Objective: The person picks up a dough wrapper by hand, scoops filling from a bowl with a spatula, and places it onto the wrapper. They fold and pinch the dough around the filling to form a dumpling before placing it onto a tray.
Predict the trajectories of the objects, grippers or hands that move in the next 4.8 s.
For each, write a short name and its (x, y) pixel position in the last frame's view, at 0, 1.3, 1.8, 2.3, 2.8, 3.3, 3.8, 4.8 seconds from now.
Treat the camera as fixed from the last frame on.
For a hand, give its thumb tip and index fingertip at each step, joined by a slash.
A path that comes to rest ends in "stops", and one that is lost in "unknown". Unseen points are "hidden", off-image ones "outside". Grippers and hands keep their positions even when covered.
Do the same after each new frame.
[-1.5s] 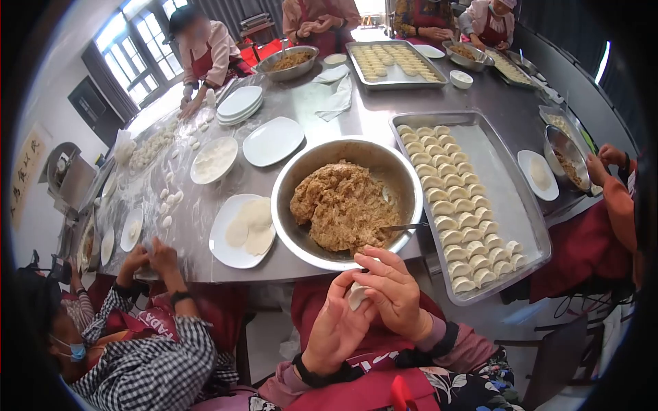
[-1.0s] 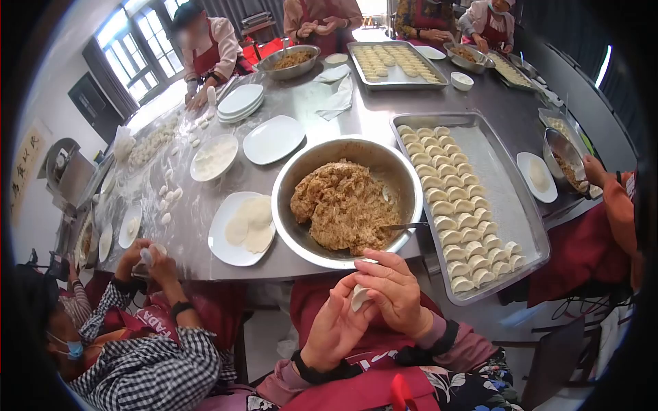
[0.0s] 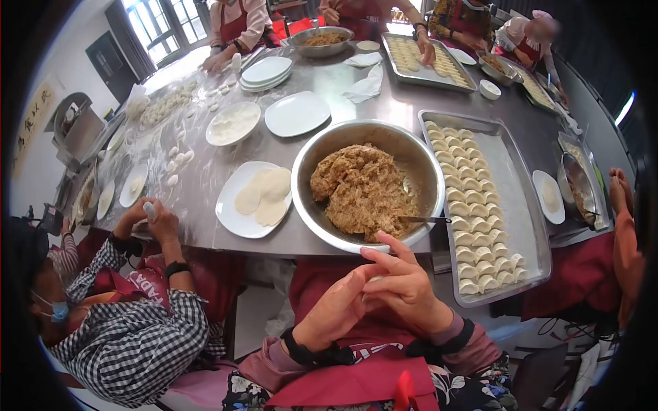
crescent-shaped dumpling: (366, 297) hidden (392, 282) (422, 287) (540, 236) (515, 247) stops
left hand: (353, 268)/(388, 265) (353, 271)/(384, 267) (362, 257)/(403, 260) (402, 253)/(429, 250) (366, 251)/(396, 247) (365, 252)/(386, 244) (356, 253)/(379, 246) (303, 269)/(319, 264)
right hand: (375, 289)/(367, 284) (372, 293)/(366, 281) (398, 284)/(397, 260) (420, 290)/(426, 264) (538, 234)/(539, 228) (518, 251)/(515, 243) (520, 250)/(517, 244) (453, 313)/(457, 306)

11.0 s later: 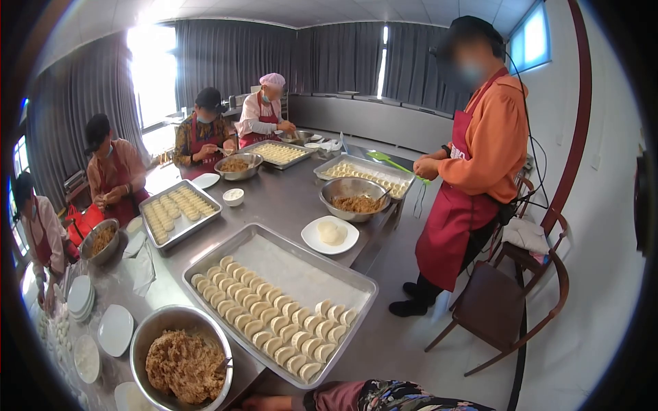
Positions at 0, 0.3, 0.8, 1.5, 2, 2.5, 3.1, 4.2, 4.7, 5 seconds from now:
left hand: outside outside outside outside outside/(248, 410) outside (140, 408)/(131, 402) outside/(128, 409) stops
right hand: outside (244, 409)/outside (243, 406)/outside (249, 409)/outside (249, 410)/outside (246, 408)/outside (249, 408)/(249, 410) (255, 410)/outside (244, 408)/(240, 408) (243, 359)/(235, 344)

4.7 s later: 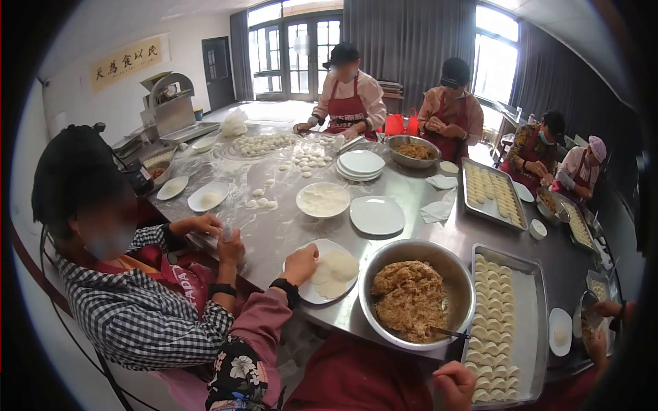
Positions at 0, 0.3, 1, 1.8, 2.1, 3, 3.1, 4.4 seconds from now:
round dough wrapper: (320, 269) (320, 269) (324, 294) (339, 306) (361, 310) (374, 304) (359, 297) (367, 312)
flat metal spatula: (450, 333) (450, 333) (448, 320) (450, 316) (453, 313) (400, 336) (434, 335) (450, 310)
left hand: (315, 263)/(315, 257) (318, 264)/(317, 259) (313, 295)/(320, 286) (322, 306)/(336, 296) (340, 306)/(358, 298) (345, 292)/(374, 293) (330, 289)/(357, 286) (343, 303)/(363, 298)
right hand: (440, 375)/(439, 373) (474, 348)/(484, 335) (463, 322)/(462, 319) (466, 318)/(460, 316) (481, 317)/(472, 313) (417, 365)/(417, 353) (451, 347)/(449, 337) (476, 321)/(468, 314)

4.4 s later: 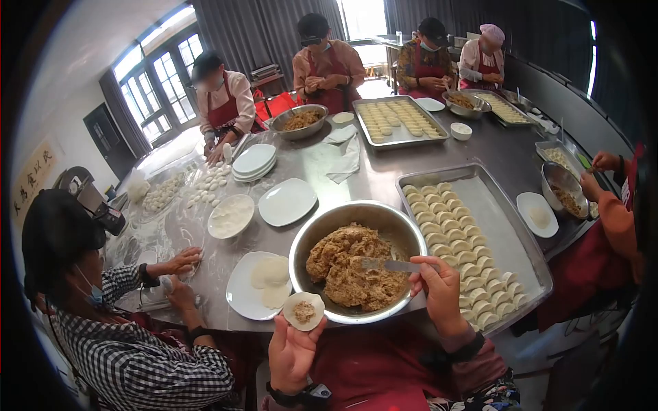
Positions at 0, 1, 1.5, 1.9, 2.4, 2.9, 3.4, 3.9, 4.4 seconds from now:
round dough wrapper: (303, 311) (307, 310) (308, 317) (316, 323) (296, 325) (338, 341) (353, 342) (350, 343) (345, 344)
flat metal spatula: (391, 265) (345, 312) (351, 320) (356, 319) (387, 288) (409, 284) stops
left hand: (272, 316)/(293, 299) (274, 313)/(305, 296) (271, 318)/(304, 300) (281, 323)/(314, 306) (261, 330)/(288, 313) (303, 337)/(332, 324) (334, 339)/(357, 327) (355, 349)/(355, 329) (349, 356)/(343, 330)
right hand: (424, 265)/(413, 261) (374, 344)/(361, 337) (393, 315)/(383, 313) (396, 308)/(385, 305) (422, 285)/(414, 283) (419, 292)/(423, 273) (364, 352)/(365, 349) (366, 335)/(367, 325) (364, 348)/(362, 336)

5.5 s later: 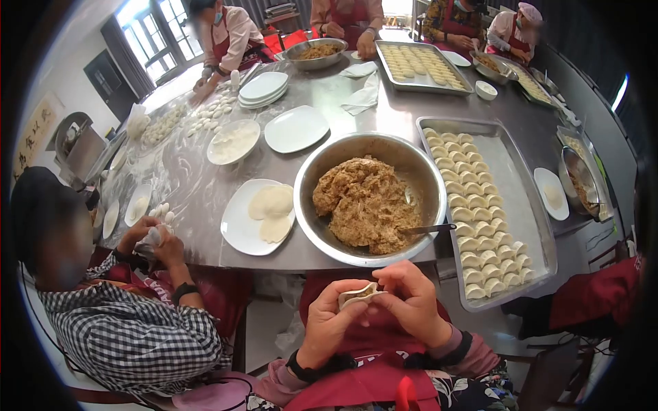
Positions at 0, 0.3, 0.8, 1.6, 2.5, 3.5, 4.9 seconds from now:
left hand: (362, 303)/(365, 282) (359, 298)/(360, 276) (364, 305)/(363, 280) (359, 305)/(355, 275) (356, 302)/(346, 270) (349, 298)/(350, 276) (356, 305)/(342, 271)
right hand: (377, 295)/(379, 287) (373, 298)/(376, 290) (370, 297)/(375, 289) (367, 298)/(372, 291) (365, 299)/(368, 292) (361, 298)/(364, 291) (351, 304)/(347, 276)

